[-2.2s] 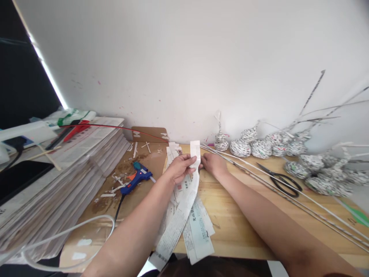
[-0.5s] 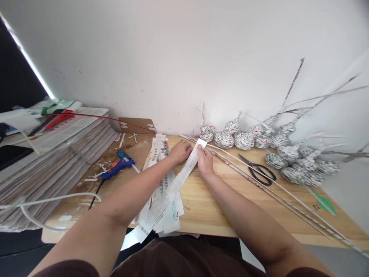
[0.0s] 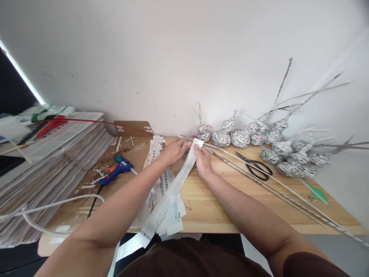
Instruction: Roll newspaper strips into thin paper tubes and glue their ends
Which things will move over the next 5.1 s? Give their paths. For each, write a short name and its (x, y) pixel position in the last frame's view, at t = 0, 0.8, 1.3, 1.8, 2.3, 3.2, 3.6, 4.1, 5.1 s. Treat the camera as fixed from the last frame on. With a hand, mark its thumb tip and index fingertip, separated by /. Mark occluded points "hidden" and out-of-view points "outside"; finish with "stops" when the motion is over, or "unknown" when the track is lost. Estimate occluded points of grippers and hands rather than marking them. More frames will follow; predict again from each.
long newspaper strip: (171, 192) (163, 187) (163, 189) stops
crumpled gray cloth: (188, 149) (182, 151) (181, 146) stops
left hand: (190, 143)/(190, 140) (174, 145)/(176, 145) (183, 154)/(186, 155) (184, 154)/(185, 155) (184, 153)/(185, 158) (186, 155)/(185, 159) (184, 153)/(185, 157) (185, 154)/(184, 159) (187, 157)/(186, 161)
right hand: (195, 145)/(191, 152) (186, 158)/(182, 155) (187, 149)/(183, 154) (184, 153)/(180, 154) (185, 152)/(184, 157) (185, 151)/(186, 155) (186, 152)/(184, 155) (184, 153)/(181, 156) (184, 150)/(187, 156)

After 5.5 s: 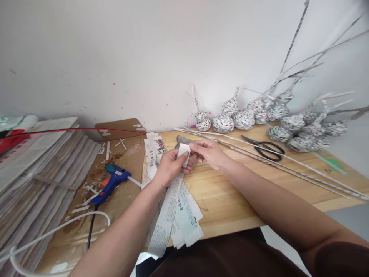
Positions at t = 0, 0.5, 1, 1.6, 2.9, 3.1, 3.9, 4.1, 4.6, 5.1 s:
left hand: (192, 152)/(191, 156) (190, 152)/(191, 156) (193, 155)/(192, 158) (195, 155)/(193, 158) (192, 152)/(191, 157) (192, 152)/(192, 156) (193, 152)/(193, 156) (193, 153)/(193, 156) (194, 154)/(195, 156) (197, 158)/(195, 156)

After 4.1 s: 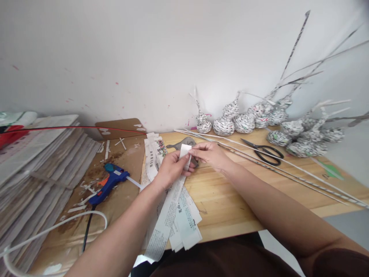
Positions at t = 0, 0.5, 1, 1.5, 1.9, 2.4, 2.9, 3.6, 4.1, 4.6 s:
left hand: (193, 154)/(193, 158) (195, 156)/(195, 158) (198, 160)/(195, 158) (192, 154)/(187, 152) (192, 155)/(188, 152) (193, 158)/(188, 155) (194, 158)/(190, 153) (194, 152)/(193, 159) (193, 154)/(193, 158) (197, 157)/(195, 160)

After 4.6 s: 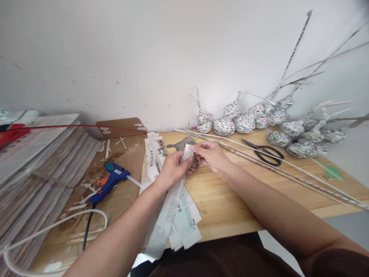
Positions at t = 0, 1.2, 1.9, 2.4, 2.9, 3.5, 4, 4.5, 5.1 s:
left hand: (197, 157)/(195, 160) (194, 155)/(194, 159) (192, 152)/(193, 158) (195, 155)/(195, 159) (198, 163)/(196, 162) (197, 157)/(198, 163) (199, 160)/(200, 163) (199, 158)/(201, 165) (201, 162)/(202, 165)
right hand: (190, 147)/(195, 152) (190, 148)/(190, 153) (191, 149)/(194, 155) (191, 148)/(192, 151) (189, 149)/(195, 153) (188, 151)/(192, 155) stops

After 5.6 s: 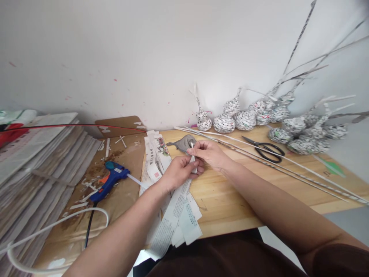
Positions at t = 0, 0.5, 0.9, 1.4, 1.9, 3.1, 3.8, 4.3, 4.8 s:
long newspaper strip: (179, 195) (179, 195) (180, 194) (181, 192) (182, 190) (184, 189) (185, 188) stops
right hand: (188, 150)/(196, 153) (188, 149)/(194, 153) (189, 147)/(195, 152) (190, 148)/(193, 152) (191, 147)/(192, 152) (192, 144)/(198, 150) (193, 143)/(196, 149) (191, 147)/(197, 152) (192, 146)/(192, 151)

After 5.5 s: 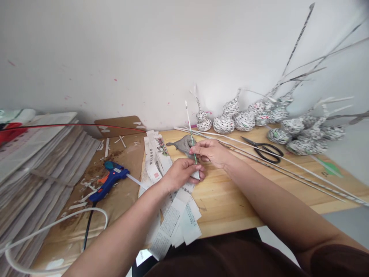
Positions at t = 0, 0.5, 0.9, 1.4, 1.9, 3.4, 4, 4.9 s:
long newspaper strip: (187, 187) (187, 186) (187, 187) (187, 187) (188, 188) (188, 192) (182, 179) (180, 173)
crumpled gray cloth: (185, 145) (188, 140) (190, 137) (184, 136) stops
left hand: (206, 165)/(206, 171) (203, 164)/(205, 170) (204, 164)/(205, 171) (204, 165)/(205, 171) (206, 167)/(206, 173) (207, 169)/(207, 176) (192, 149)/(193, 154) (181, 143)/(185, 147)

